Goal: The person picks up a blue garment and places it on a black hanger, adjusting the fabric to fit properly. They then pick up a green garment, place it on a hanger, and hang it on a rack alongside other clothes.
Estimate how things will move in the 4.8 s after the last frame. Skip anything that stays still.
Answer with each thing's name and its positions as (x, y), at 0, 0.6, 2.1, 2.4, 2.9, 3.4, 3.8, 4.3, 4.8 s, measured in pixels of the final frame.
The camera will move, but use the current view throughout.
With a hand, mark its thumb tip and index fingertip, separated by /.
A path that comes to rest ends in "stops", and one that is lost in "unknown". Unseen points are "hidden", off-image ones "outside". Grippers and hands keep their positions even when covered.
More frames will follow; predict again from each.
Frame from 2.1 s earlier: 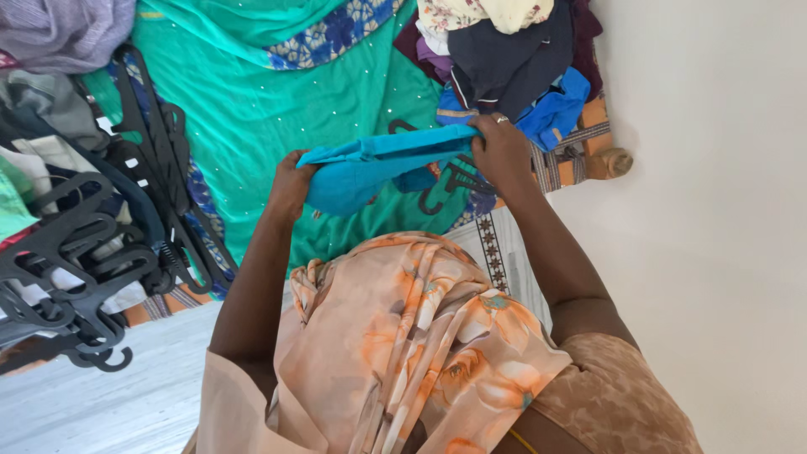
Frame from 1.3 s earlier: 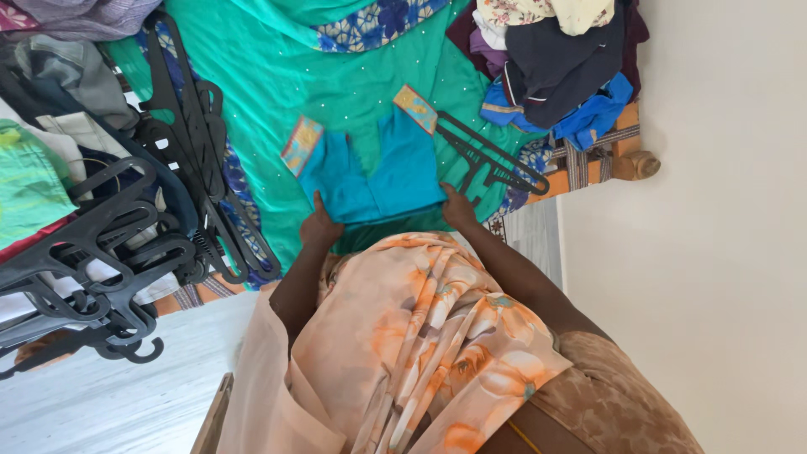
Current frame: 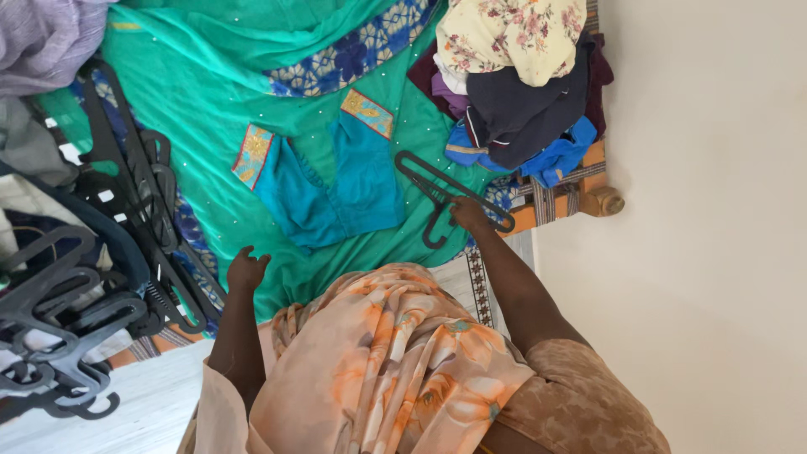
turquoise blouse with embroidered trim: (332, 202) (334, 199) (318, 197) (319, 192) (327, 191) (351, 218) (323, 133) (357, 187) (355, 184)
black plastic hanger: (448, 195) (459, 195) (461, 168) stops
left hand: (274, 251)/(250, 240) (270, 173)/(243, 154) (285, 215)/(279, 227) (289, 230)/(264, 223) (346, 238)/(344, 213) (322, 229)/(321, 216) (305, 199)/(305, 189) (322, 252)/(311, 244) (319, 166)/(304, 151)
right hand: (442, 203)/(446, 194) (439, 224)/(451, 199) (381, 206)/(390, 206) (391, 202)/(395, 195) (340, 239)/(338, 227) (378, 227)/(373, 216) (387, 191)/(368, 179) (411, 265)/(411, 256) (372, 160)/(375, 143)

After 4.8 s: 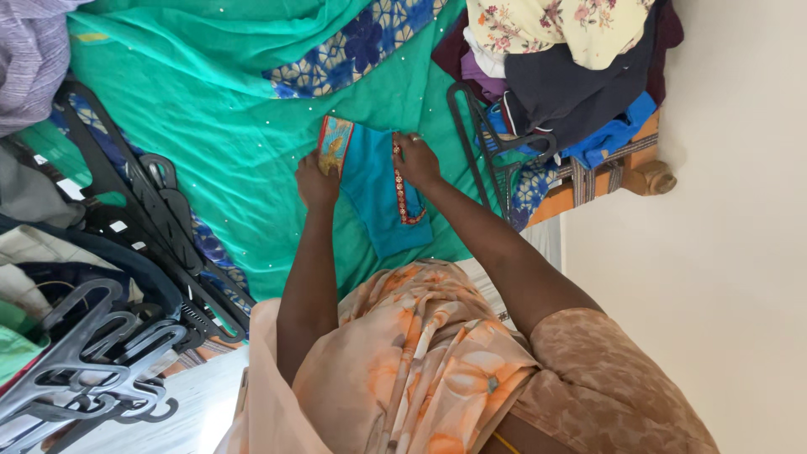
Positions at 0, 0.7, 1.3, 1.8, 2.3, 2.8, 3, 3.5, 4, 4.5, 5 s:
turquoise blouse with embroidered trim: (376, 185) (370, 184) (362, 184) (362, 184) (362, 184) (362, 184) (363, 185) (392, 192) (420, 186) (419, 187) (414, 193)
black plastic hanger: (492, 151) (492, 151) (483, 157) (475, 168) (369, 273) (276, 300) (268, 289) (333, 193) (429, 206) (424, 265) (406, 271)
left hand: (334, 167)/(316, 151) (327, 169)/(312, 154) (307, 210)/(286, 198) (361, 267)/(339, 245) (340, 302)/(332, 295) (283, 332)/(279, 330) (275, 322)/(269, 317) (329, 271)/(319, 251) (410, 268)/(416, 264) (415, 326)/(421, 302) (398, 319)/(399, 291)
right hand: (393, 157)/(395, 138) (394, 153)/(397, 131) (496, 201)/(511, 196) (494, 219)/(500, 205) (433, 251)/(429, 237) (410, 275)/(424, 259) (411, 271)/(419, 263) (425, 244)/(423, 231) (495, 266)/(483, 245) (444, 320)/(445, 326) (409, 314)/(400, 311)

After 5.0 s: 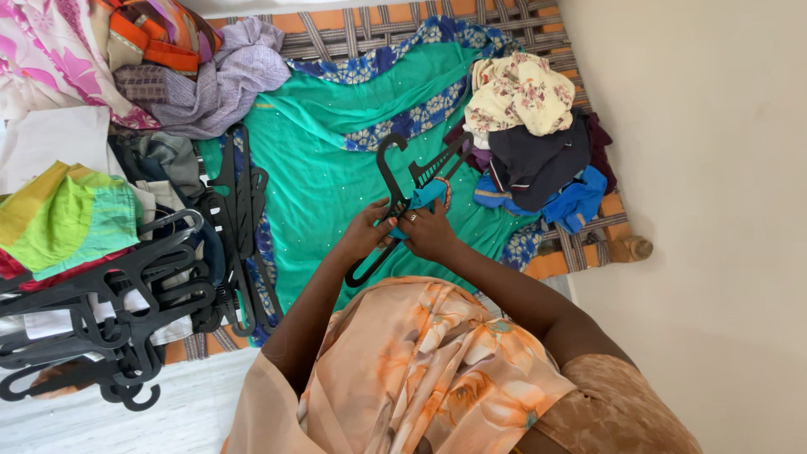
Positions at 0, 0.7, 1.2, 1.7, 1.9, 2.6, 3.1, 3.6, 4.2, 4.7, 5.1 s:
turquoise blouse with embroidered trim: (425, 198) (431, 219) (485, 237) (516, 256) (526, 261) (554, 263) (596, 244) (599, 253) (571, 256) (575, 248) (585, 254)
black plastic hanger: (407, 198) (409, 216) (483, 238) (564, 239) (565, 242) (600, 239) (664, 223) (677, 243) (667, 235) (664, 225) (668, 232)
left hand: (396, 220)/(400, 209) (402, 228)/(415, 218) (471, 231)/(482, 231) (546, 241)/(550, 245) (564, 243)/(566, 244) (562, 200)/(553, 199) (623, 237)/(646, 208) (619, 176)/(607, 115) (603, 216)/(601, 205) (598, 213)/(591, 204) (602, 222)/(600, 211)
right hand: (406, 237)/(399, 221) (407, 244)/(404, 237) (474, 265)/(487, 236) (593, 241)/(624, 210) (607, 259)/(616, 242) (641, 259)/(651, 260) (693, 254)/(701, 270) (709, 270)/(716, 289) (713, 286)/(720, 296) (656, 258)/(644, 259) (658, 267)/(643, 270)

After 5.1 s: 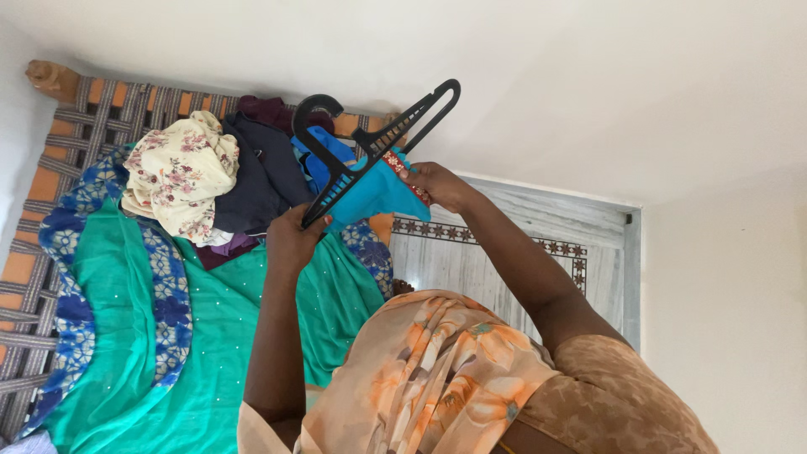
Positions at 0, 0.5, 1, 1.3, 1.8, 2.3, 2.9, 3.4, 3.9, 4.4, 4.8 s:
turquoise blouse with embroidered trim: (378, 192) (387, 209) (371, 181) (377, 206) (366, 207) (379, 202) (381, 193) (385, 194) (399, 191) (407, 177) (429, 211)
black plastic hanger: (366, 158) (394, 173) (390, 162) (388, 177) (393, 181) (386, 157) (385, 143) (404, 145) (416, 148) (409, 149) (433, 188)
left hand: (329, 218)/(320, 210) (344, 199)/(338, 177) (343, 184)/(329, 180) (333, 180)/(329, 189) (345, 202)/(336, 190) (347, 195)/(351, 195) (339, 191)/(354, 187) (322, 198)/(343, 180) (343, 189)/(338, 192) (348, 198)/(345, 193) (369, 215)/(360, 210)
right hand: (400, 172)/(402, 176) (430, 171)/(440, 165) (424, 177)/(436, 181) (424, 191)/(434, 193) (437, 189)/(447, 188) (450, 140)/(459, 130) (413, 166)/(408, 171) (429, 169)/(424, 169) (435, 160)/(426, 158) (441, 160)/(437, 169) (464, 189)/(471, 155)

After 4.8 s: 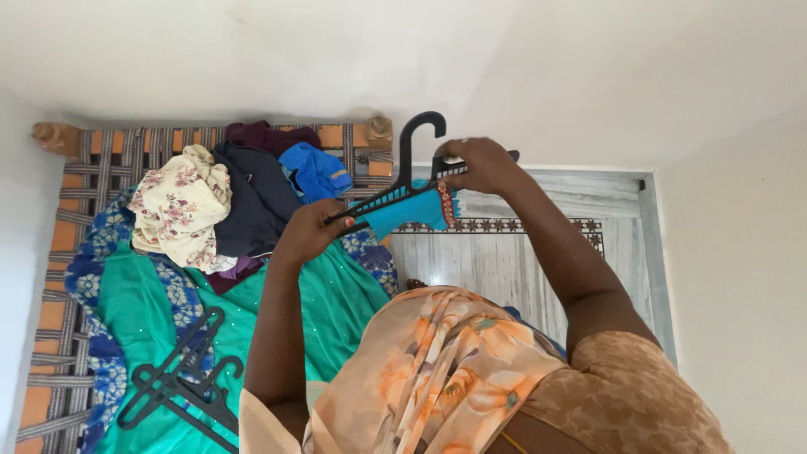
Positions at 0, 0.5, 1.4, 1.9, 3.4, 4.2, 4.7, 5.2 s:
turquoise blouse with embroidered trim: (410, 209) (414, 208) (399, 213) (393, 208) (381, 190) (394, 177) (416, 213) (410, 191)
black plastic hanger: (410, 187) (422, 182) (410, 179) (395, 177) (409, 169) (370, 156) (412, 176) (411, 149)
left hand: (351, 223)/(343, 219) (354, 220)/(353, 186) (371, 233)/(365, 187) (367, 208)/(364, 204) (359, 171)/(338, 144) (356, 194)/(354, 180) (363, 195)/(367, 183) (391, 199)/(381, 184)
right hand: (441, 183)/(443, 149) (456, 187)/(464, 179) (445, 185)/(455, 173) (443, 140)/(458, 152) (423, 201)/(426, 203) (392, 164)/(404, 140) (449, 180)/(458, 173) (448, 165)/(458, 167)

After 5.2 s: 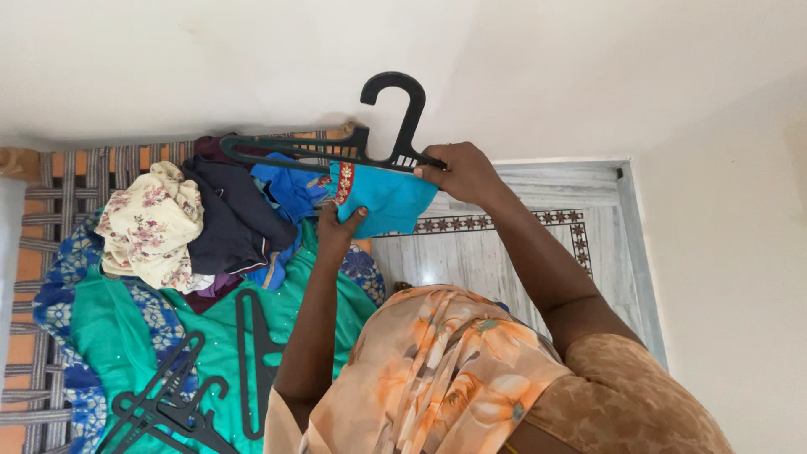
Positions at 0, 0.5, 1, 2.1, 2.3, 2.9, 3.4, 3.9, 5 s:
turquoise blouse with embroidered trim: (382, 199) (384, 190) (375, 200) (376, 193) (379, 186) (398, 173) (411, 172) (421, 218) (407, 213)
black plastic hanger: (378, 158) (388, 147) (369, 165) (364, 170) (364, 163) (378, 164) (387, 164) (407, 191) (410, 164)
left hand: (364, 208)/(354, 193) (354, 207)/(339, 188) (343, 202)/(328, 187) (322, 215)/(309, 219) (324, 214)/(315, 219) (342, 212)/(333, 214) (352, 214)/(345, 220) (358, 219)/(346, 219) (376, 242)/(365, 207)
right hand: (417, 172)/(427, 172) (430, 160)/(441, 164) (412, 172)/(423, 173) (438, 150)/(447, 159) (407, 165)/(411, 148) (393, 207)/(402, 193) (385, 229)/(382, 219) (432, 197)/(435, 173) (441, 175)/(453, 171)

